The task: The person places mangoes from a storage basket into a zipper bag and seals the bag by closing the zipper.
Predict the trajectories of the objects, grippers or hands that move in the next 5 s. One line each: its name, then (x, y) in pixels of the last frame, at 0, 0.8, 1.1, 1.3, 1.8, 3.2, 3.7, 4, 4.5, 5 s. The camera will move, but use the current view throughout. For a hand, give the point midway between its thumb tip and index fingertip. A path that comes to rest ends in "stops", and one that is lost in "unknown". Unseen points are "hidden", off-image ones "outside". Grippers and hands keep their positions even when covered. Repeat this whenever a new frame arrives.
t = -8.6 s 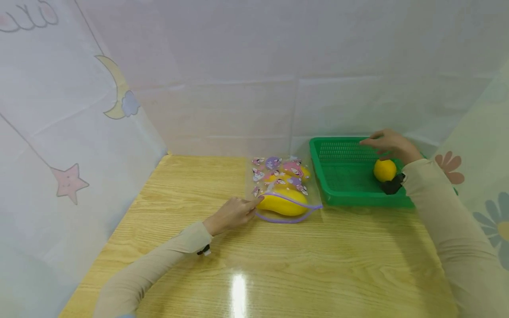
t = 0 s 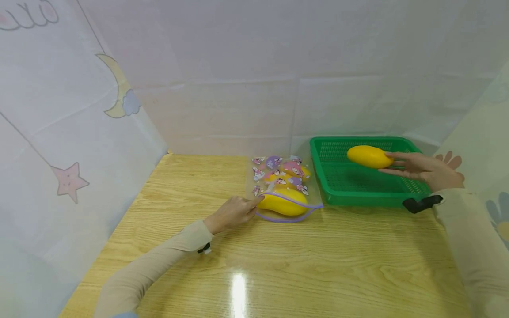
yellow mango: (369, 157) (360, 158) (357, 159) (355, 160) (350, 163) (327, 181) (321, 187) (315, 193) (305, 202) (298, 208)

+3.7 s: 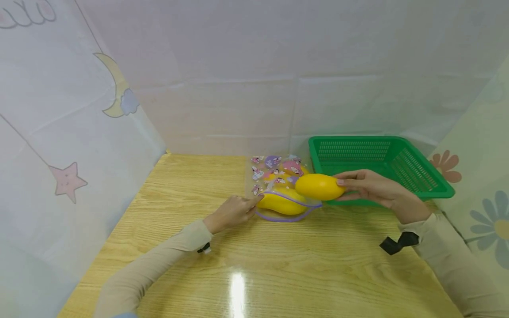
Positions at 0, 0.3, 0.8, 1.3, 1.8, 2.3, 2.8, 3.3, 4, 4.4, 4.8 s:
yellow mango: (320, 186) (314, 192) (304, 202) (297, 208) (290, 214) (287, 214) (284, 210) (281, 209) (280, 209) (279, 206) (280, 205)
right hand: (340, 184) (333, 190) (323, 197) (315, 204) (308, 210) (304, 212) (302, 208) (298, 208) (299, 213) (299, 209) (301, 209)

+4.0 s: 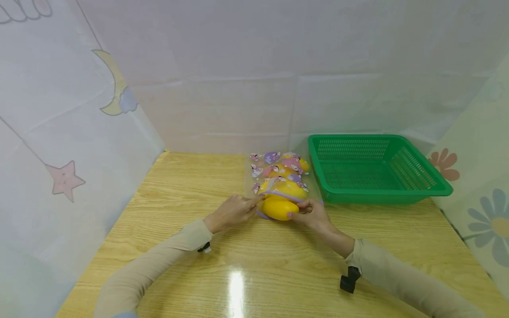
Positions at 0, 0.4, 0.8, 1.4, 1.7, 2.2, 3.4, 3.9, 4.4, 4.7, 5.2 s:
left hand: (266, 203) (266, 202) (266, 202) (260, 209) (257, 209) (255, 209) (251, 208) (252, 204) stops
right hand: (299, 212) (299, 208) (300, 208) (299, 213) (295, 216) (292, 217) (279, 211) (272, 208) (269, 208) (264, 207) (257, 205)

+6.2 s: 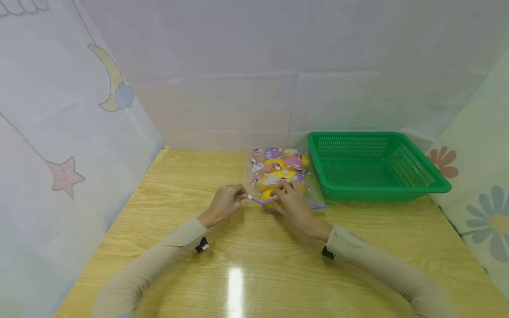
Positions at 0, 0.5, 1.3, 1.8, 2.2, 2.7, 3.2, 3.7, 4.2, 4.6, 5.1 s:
yellow mango: (279, 200) (279, 200) (279, 200) (277, 189) (274, 178) (279, 175) (280, 176) stops
clear cartoon-print zipper bag: (281, 178) (281, 178) (280, 178) (277, 176) (276, 169) (280, 166) stops
left hand: (252, 197) (251, 196) (250, 195) (240, 182) (235, 174) (239, 170) (243, 171) stops
right hand: (277, 202) (302, 205) (318, 202) (313, 193) (316, 180) (324, 173) (324, 173) (325, 173) (325, 172) (319, 171) (305, 168)

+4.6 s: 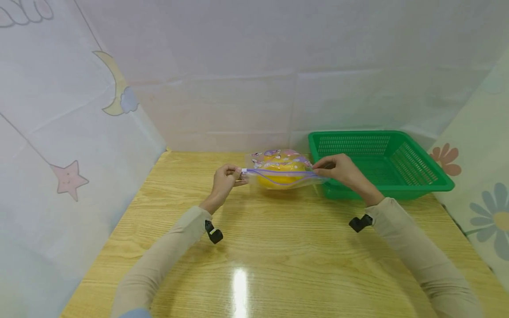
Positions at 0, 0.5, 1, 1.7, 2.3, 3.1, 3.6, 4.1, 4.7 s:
right hand: (319, 170) (306, 168) (287, 169) (265, 170) (253, 171) (251, 173) (255, 171) (256, 171) (264, 169)

